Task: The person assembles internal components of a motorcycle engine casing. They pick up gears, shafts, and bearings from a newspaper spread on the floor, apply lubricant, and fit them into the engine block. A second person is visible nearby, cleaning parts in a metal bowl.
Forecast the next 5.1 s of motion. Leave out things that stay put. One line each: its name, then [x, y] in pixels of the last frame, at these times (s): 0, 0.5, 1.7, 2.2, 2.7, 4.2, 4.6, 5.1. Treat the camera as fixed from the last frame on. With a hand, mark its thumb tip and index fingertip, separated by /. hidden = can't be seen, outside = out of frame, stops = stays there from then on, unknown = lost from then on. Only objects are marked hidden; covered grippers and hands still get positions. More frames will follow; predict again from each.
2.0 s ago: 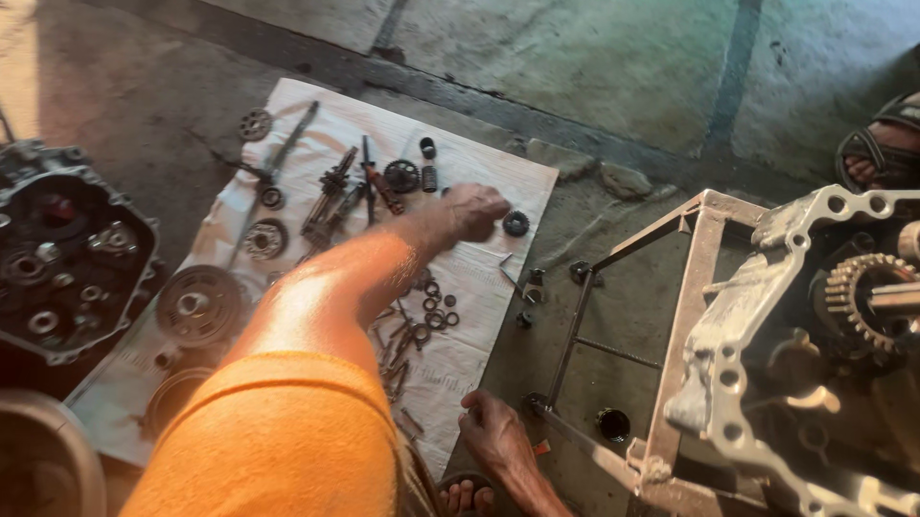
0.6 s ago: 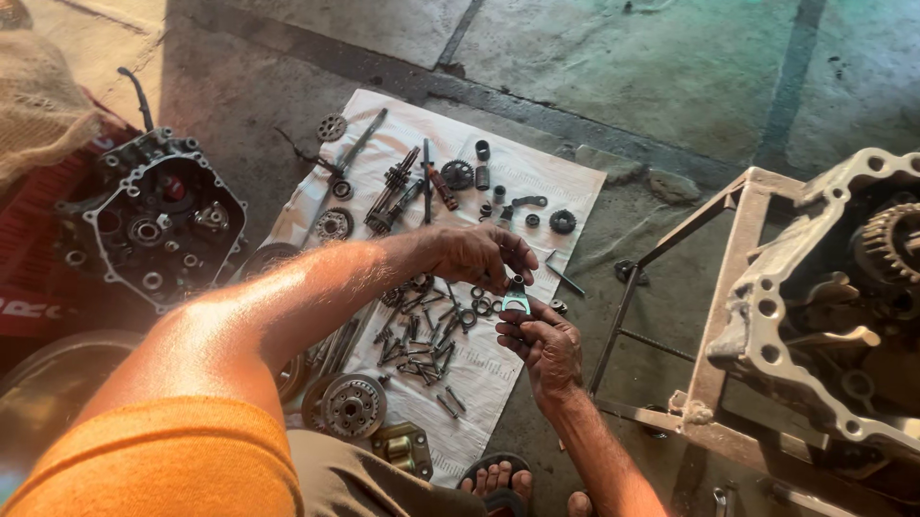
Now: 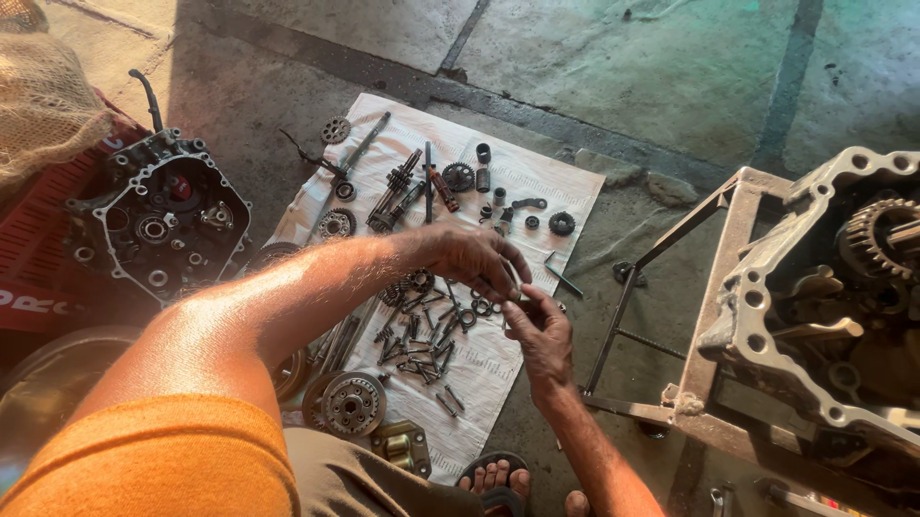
metal gear shift fork: [515, 287] [542, 245] [471, 277] outside outside outside outside outside
left hand: [512, 291]/[526, 285] [545, 194]/[552, 207] [459, 248]/[476, 239] outside outside outside outside outside
right hand: [509, 308]/[519, 287] [540, 250]/[554, 234] [472, 336]/[472, 324] outside outside outside outside outside

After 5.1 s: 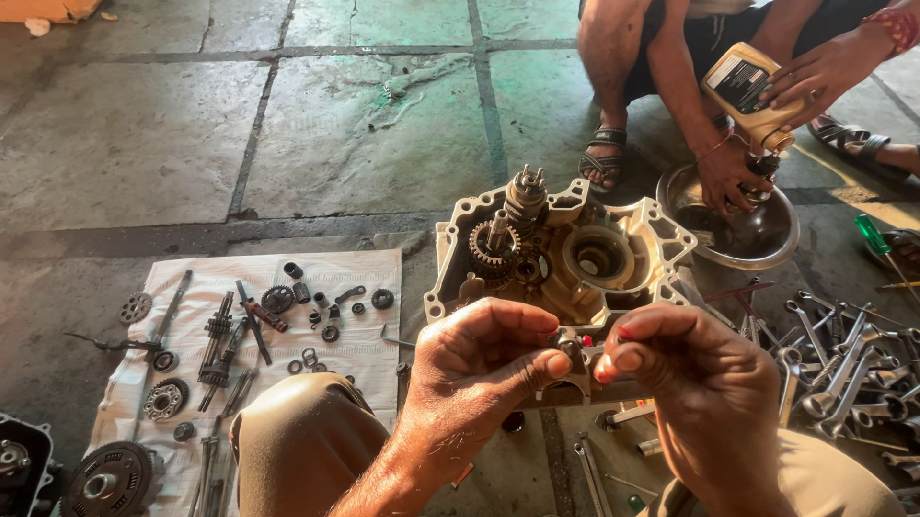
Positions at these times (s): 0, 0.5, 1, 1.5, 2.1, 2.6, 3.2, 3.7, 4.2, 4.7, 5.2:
metal gear shift fork: [569, 362] [563, 356] [565, 360] [554, 340] [518, 180] [482, 186] [461, 176] [463, 189] [453, 171] [397, 198] [386, 171]
left hand: [558, 361]/[552, 328] [546, 357]/[544, 327] [551, 364]/[550, 337] [537, 327]/[534, 311] [491, 168]/[484, 166] [478, 171]/[479, 163] [457, 162]/[456, 160] [455, 187]/[454, 181] [444, 167]/[447, 162] [386, 183]/[393, 180] [376, 152]/[384, 149]
right hand: [624, 353]/[627, 326] [609, 356]/[614, 329] [598, 364]/[599, 338] [589, 326]/[579, 311] [544, 161]/[535, 153] [578, 195]/[572, 179] [505, 269]/[518, 204] [480, 274]/[512, 208] [538, 253]/[557, 201] [452, 420]/[446, 390] [574, 158]/[559, 138]

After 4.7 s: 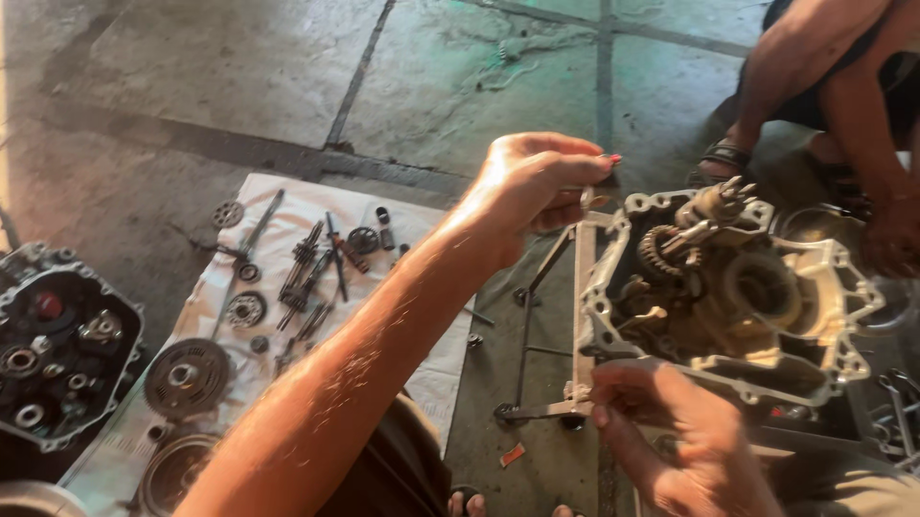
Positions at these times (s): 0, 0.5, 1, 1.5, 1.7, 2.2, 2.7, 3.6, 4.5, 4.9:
metal gear shift fork: [601, 180] [614, 149] [682, 151] [705, 145] [719, 144] [725, 138] [701, 116] [710, 134] [735, 169] [724, 167]
left hand: [601, 161]/[598, 158] [617, 126]/[614, 124] [676, 129]/[679, 125] [702, 120]/[697, 124] [715, 119]/[710, 122] [721, 113]/[717, 115] [689, 96]/[686, 102] [702, 111]/[706, 110] [734, 142]/[736, 137] [722, 145]/[726, 138]
right hand: [603, 424]/[599, 391] [869, 189]/[861, 163] [851, 255]/[844, 224] [840, 259]/[835, 232] [832, 261]/[825, 233] [782, 303]/[783, 278] [722, 337]/[700, 340] [724, 335]/[715, 274] [726, 311]/[701, 265] [714, 309]/[696, 271]

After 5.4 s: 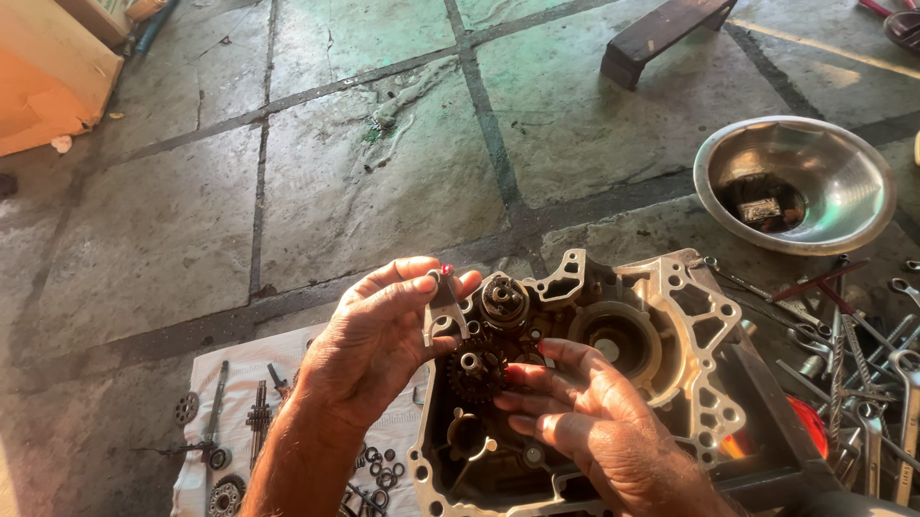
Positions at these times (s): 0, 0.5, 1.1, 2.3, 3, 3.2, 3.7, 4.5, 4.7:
metal gear shift fork: [443, 300] [443, 300] [441, 299] [435, 300] [427, 305] [425, 306] [434, 309] [398, 294] [371, 289]
left hand: [426, 282]/[431, 267] [420, 281]/[429, 267] [423, 283]/[429, 268] [411, 288]/[425, 270] [405, 290]/[418, 274] [405, 289]/[419, 273] [415, 293]/[426, 275] [383, 280]/[385, 264] [354, 272]/[354, 261]
right hand: [541, 423]/[538, 344] [558, 432]/[550, 349] [540, 428]/[544, 350] [566, 436]/[543, 353] [574, 421]/[561, 344] [560, 434]/[552, 346] [550, 433]/[548, 343] [536, 293]/[515, 206] [597, 268]/[597, 198]

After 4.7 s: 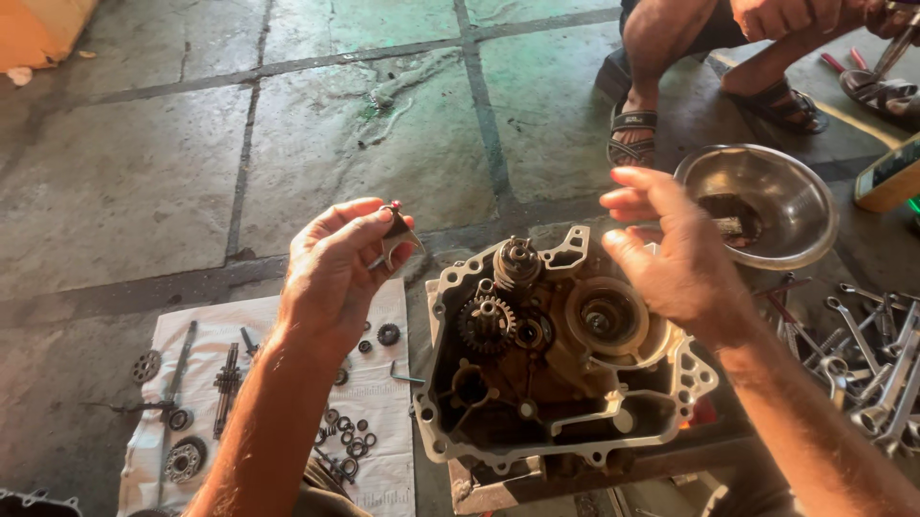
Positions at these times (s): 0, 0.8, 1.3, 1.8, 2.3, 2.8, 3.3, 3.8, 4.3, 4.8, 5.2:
metal gear shift fork: [397, 236] [356, 268] [339, 296] [359, 304] [400, 309] [527, 269] [578, 284] [542, 307] [561, 296] [558, 296] [553, 296]
metal gear shift fork: hidden hidden hidden hidden hidden hidden hidden [457, 281] [454, 280] [460, 286] [474, 270]
left hand: [384, 216]/[383, 207] [337, 257]/[330, 235] [308, 284]/[307, 249] [335, 290]/[334, 261] [382, 294]/[382, 266] [511, 266]/[491, 202] [471, 263]/[472, 259] [479, 301]/[492, 276] [478, 293]/[483, 276] [475, 297]/[481, 278] [467, 297]/[477, 281]
right hand: [610, 236]/[616, 173] [588, 285]/[581, 236] [546, 320]/[538, 271] [522, 316]/[518, 264] [545, 284]/[539, 245] [541, 306]/[527, 228] [557, 302]/[553, 265] [540, 331]/[523, 314] [545, 309]/[528, 298] [540, 312]/[522, 298] [533, 313]/[517, 305]

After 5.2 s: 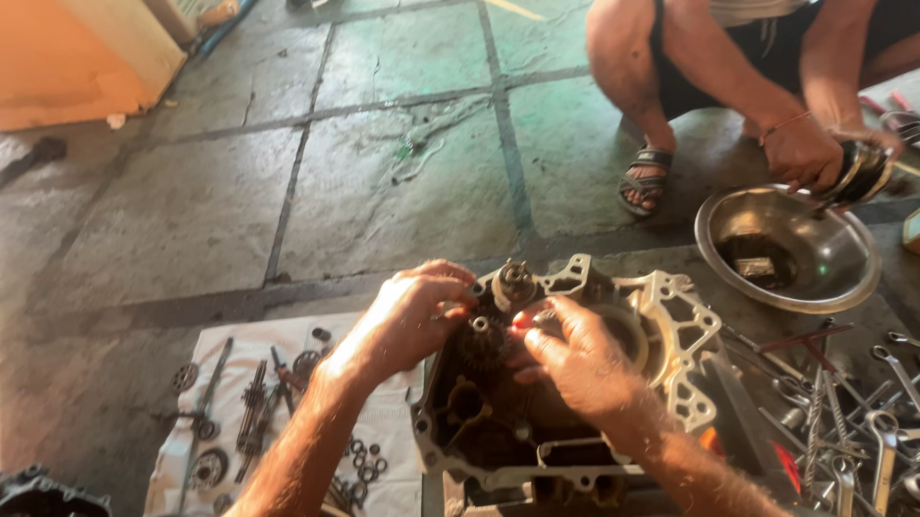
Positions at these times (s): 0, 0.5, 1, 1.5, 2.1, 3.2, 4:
metal gear shift fork: [546, 319] [543, 326] [548, 343] [556, 359] hidden hidden [694, 355]
left hand: [465, 316]/[475, 302] [463, 322]/[493, 311] [466, 323]/[486, 310] [464, 306]/[484, 291] [447, 333]/[451, 312] [412, 323]/[436, 317] [422, 304]/[433, 300]
right hand: [526, 334]/[513, 327] [528, 335]/[531, 315] [537, 356]/[546, 325] [544, 368]/[535, 342] [528, 380]/[524, 338] [558, 311]/[530, 254] [650, 343]/[659, 304]

